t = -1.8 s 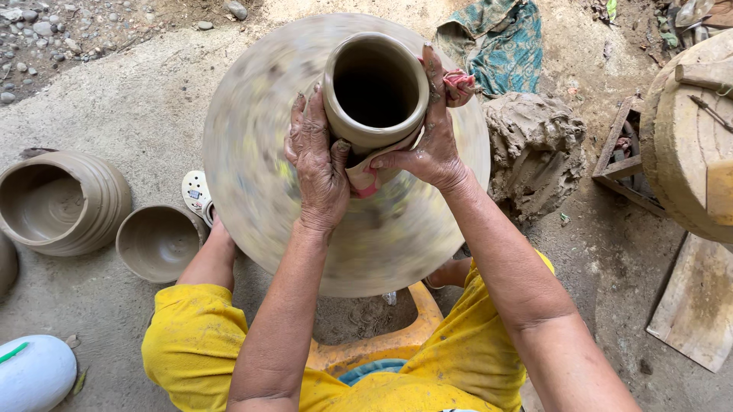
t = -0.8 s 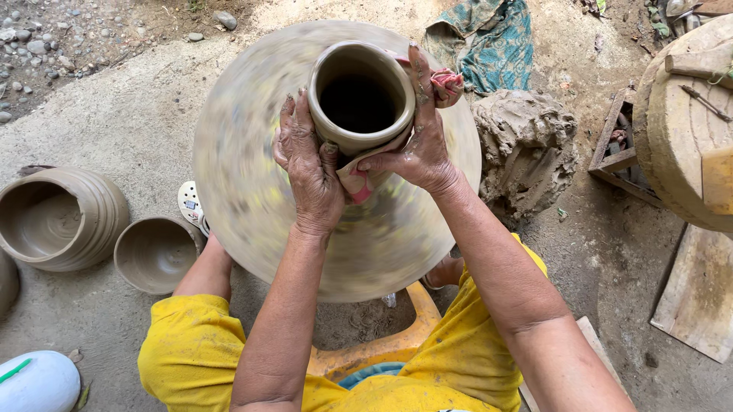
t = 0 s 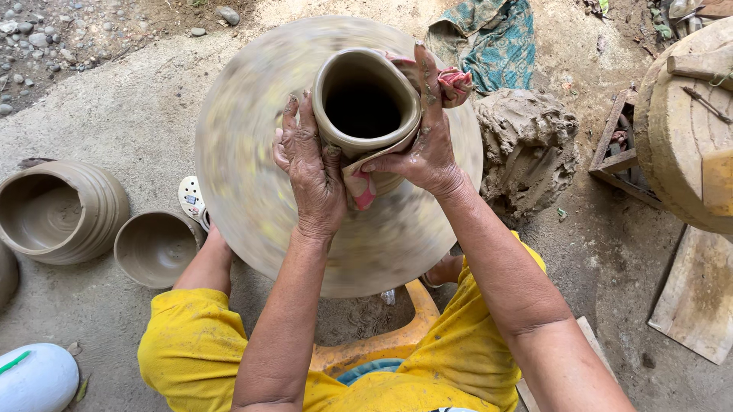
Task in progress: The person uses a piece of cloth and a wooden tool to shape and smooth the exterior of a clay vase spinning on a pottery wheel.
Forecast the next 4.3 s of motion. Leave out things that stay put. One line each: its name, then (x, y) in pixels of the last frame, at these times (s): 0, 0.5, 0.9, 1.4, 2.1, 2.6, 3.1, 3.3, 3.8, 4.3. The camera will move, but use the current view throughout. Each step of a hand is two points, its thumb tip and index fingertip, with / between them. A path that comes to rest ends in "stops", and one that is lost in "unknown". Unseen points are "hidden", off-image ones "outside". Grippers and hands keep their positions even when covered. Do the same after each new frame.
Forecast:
muddy pink cloth: (378, 164) (384, 146) (390, 145) (398, 143) (392, 136) (402, 133) (403, 137) (427, 146) outside (583, 326)
tall wet clay vase: (365, 114) (362, 107) (362, 110) (366, 113) (356, 111) (360, 110) (354, 110) (343, 115) stops
left hand: (334, 138)/(306, 98) (329, 129)/(302, 87) (328, 133)/(300, 92) (331, 128)/(307, 88) (323, 126)/(294, 83) (325, 123)/(293, 79) (317, 115)/(282, 78) (301, 129)/(256, 91) (201, 282)/(126, 263) (321, 276)/(291, 233)
right hand: (356, 173)/(425, 49) (352, 165)/(421, 38) (352, 171)/(419, 41) (355, 168)/(434, 40) (347, 163)/(428, 35) (351, 161)/(435, 34) (347, 166)/(428, 38) (372, 166)/(442, 52) outside (547, 316)/(556, 293)

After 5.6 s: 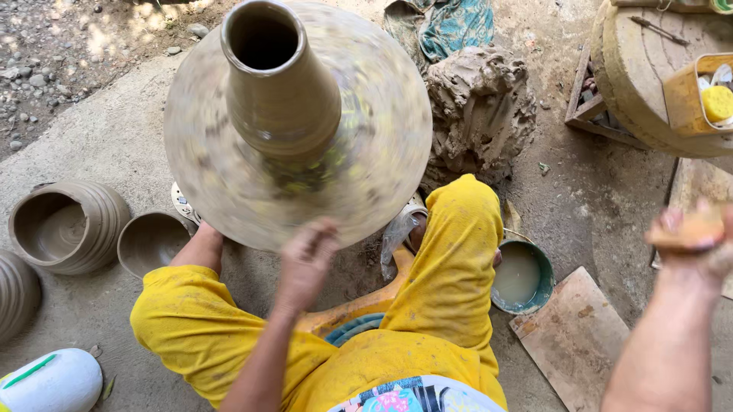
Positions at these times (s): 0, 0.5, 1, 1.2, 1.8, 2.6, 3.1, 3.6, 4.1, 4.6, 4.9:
flat orange wooden shaping tool: (687, 233) (389, 110) (353, 84) (350, 85) (359, 83) (347, 89) (351, 78) (342, 81) (344, 81) (339, 77) (338, 78)
tall wet clay vase: (281, 82) (281, 82) (281, 82) (281, 82) (281, 82) (281, 82) (299, 93) (284, 100) (293, 99) (287, 95) (287, 98)
left hand: (328, 242)/(328, 224) (366, 298)/(367, 276) (374, 298)/(369, 274) (376, 297)/(370, 274) (254, 203)/(239, 187) (302, 137)/(294, 108) (329, 6)/(302, 24) (334, 25)/(303, 50) (329, 16)/(306, 37) (330, 10)/(307, 31) (330, 11)/(304, 31)
right hand: (727, 194)/(716, 186) (385, 112)/(391, 88) (357, 82)/(354, 69) (352, 86)/(350, 70) (365, 82)/(356, 66) (351, 88)/(345, 69) (357, 81)/(346, 63) (342, 82)/(335, 54) (345, 84)/(338, 61) (338, 80)/(334, 53) (334, 79)/(331, 56)

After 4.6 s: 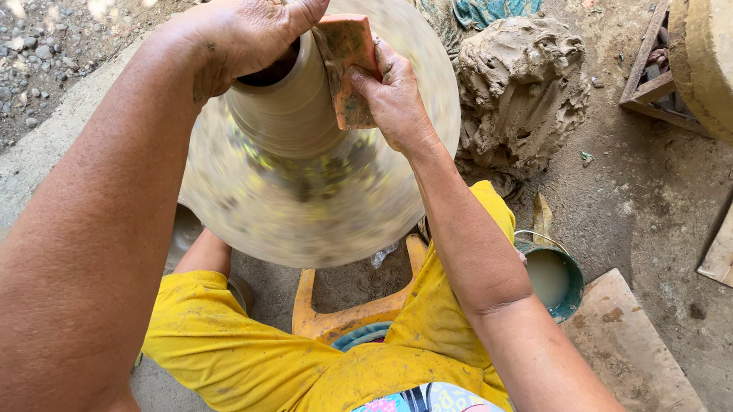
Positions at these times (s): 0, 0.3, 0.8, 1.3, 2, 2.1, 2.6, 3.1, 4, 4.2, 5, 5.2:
tall wet clay vase: (286, 95) (287, 99) (293, 98) (289, 94) (292, 100) (294, 100) (290, 102) (293, 116) (293, 115) (290, 119) stops
left hand: outside/(308, 12) outside/(305, 13) (331, 5)/(293, 53) outside/(309, 19) outside/(315, 34) (341, 4)/(307, 37) (346, 5)/(312, 33) (353, 25)/(315, 41) (351, 26)/(331, 30) (343, 25)/(325, 31) (342, 25)/(329, 34) (344, 23)/(322, 32)

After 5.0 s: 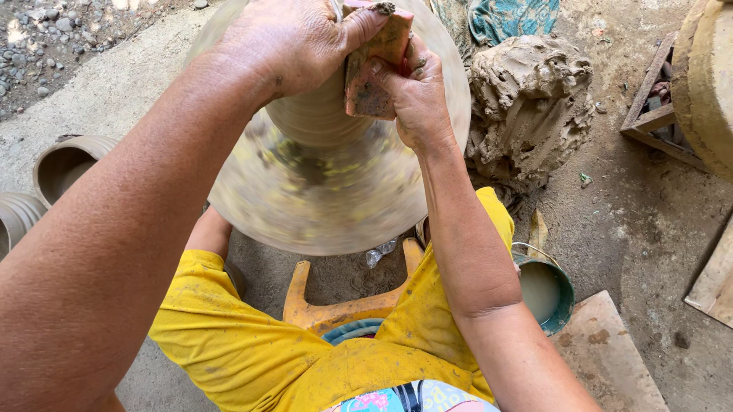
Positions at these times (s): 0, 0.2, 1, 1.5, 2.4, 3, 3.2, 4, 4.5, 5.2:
flat orange wooden shaping tool: (374, 63) (375, 65) (375, 74) (375, 74) (377, 74) (386, 71) (372, 77) (384, 65) (373, 66) (385, 78)
tall wet clay vase: (316, 105) (312, 106) (309, 110) (306, 109) (283, 76) stops
left hand: (382, 18)/(364, 27) (383, 17)/(357, 25) (384, 24)/(356, 27) (385, 20)/(364, 20) (180, 15)/outside (187, 154)/(209, 159) (225, 151)/(240, 150) (276, 144)/(280, 138) (365, 242)/(369, 232) (211, 164)/(208, 158)
right hand: (370, 62)/(375, 40) (367, 63)/(373, 38) (368, 71)/(370, 44) (368, 69)/(370, 44) (367, 76)/(371, 47) (385, 67)/(381, 54) (372, 73)/(368, 52) (378, 64)/(374, 35) (366, 67)/(364, 43) (379, 77)/(376, 58)

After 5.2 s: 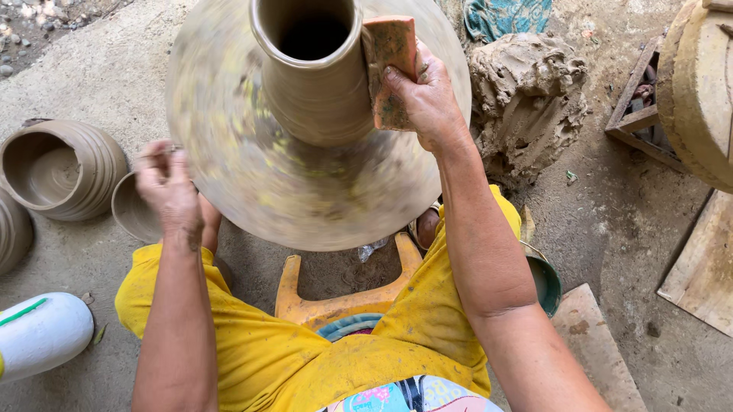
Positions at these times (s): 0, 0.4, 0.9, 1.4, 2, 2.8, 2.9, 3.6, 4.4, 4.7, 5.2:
flat orange wooden shaping tool: (391, 72) (386, 72) (391, 67) (398, 59) (384, 64) (390, 63) (383, 67) (378, 80) (396, 59) stops
left hand: (200, 153)/(196, 145) (244, 160)/(238, 153) (264, 142)/(252, 132) (266, 133)/(248, 120) (287, 149)/(263, 129) (217, 151)/(180, 147) (231, 149)/(193, 143) (255, 127)/(218, 116) (254, 123)/(223, 113) (255, 122)/(225, 112) (258, 120)/(232, 111)
right hand: (385, 71)/(383, 51) (382, 73)/(380, 51) (391, 76)/(384, 51) (400, 63)/(394, 39) (384, 64)/(378, 47) (388, 64)/(386, 44) (383, 68)/(380, 47) (381, 88)/(373, 61) (398, 62)/(406, 30) (391, 59)/(395, 20) (395, 62)/(397, 24)

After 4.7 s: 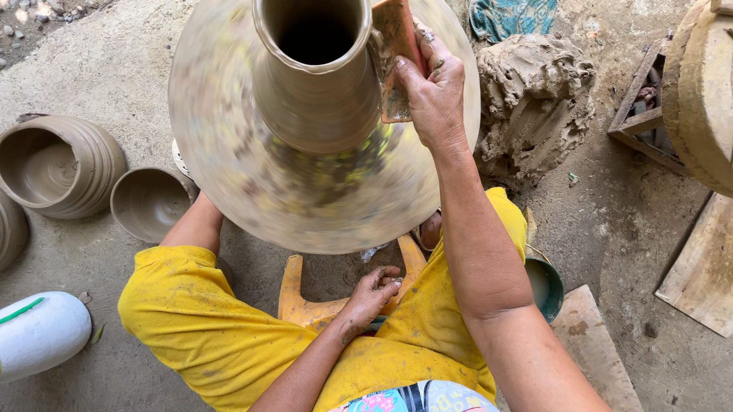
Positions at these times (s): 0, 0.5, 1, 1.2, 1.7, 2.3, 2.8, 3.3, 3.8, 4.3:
flat orange wooden shaping tool: (395, 59) (400, 61) (396, 60) (391, 63) (398, 63) (396, 65) (401, 71) (408, 65) (398, 76) (406, 82)
tall wet clay vase: (316, 73) (316, 73) (316, 73) (316, 73) (316, 73) (316, 73) (316, 73) (334, 94) (332, 107) (348, 112)
round pottery wheel: (324, 112) (324, 112) (324, 112) (324, 112) (324, 112) (333, 115) (347, 117) stops
left hand: (258, 125)/(228, 115) (262, 124)/(235, 114) (260, 123)/(235, 114) (257, 124)/(235, 115) (246, 136)/(231, 131) (255, 166)/(241, 161) (400, 25)/outside outside outside (465, 26)/outside
right hand: (399, 63)/(403, 23) (403, 66)/(405, 28) (394, 67)/(399, 25) (389, 70)/(392, 31) (398, 67)/(402, 31) (395, 67)/(401, 28) (400, 76)/(405, 37) (404, 67)/(410, 30) (394, 75)/(409, 30) (401, 71)/(418, 30)

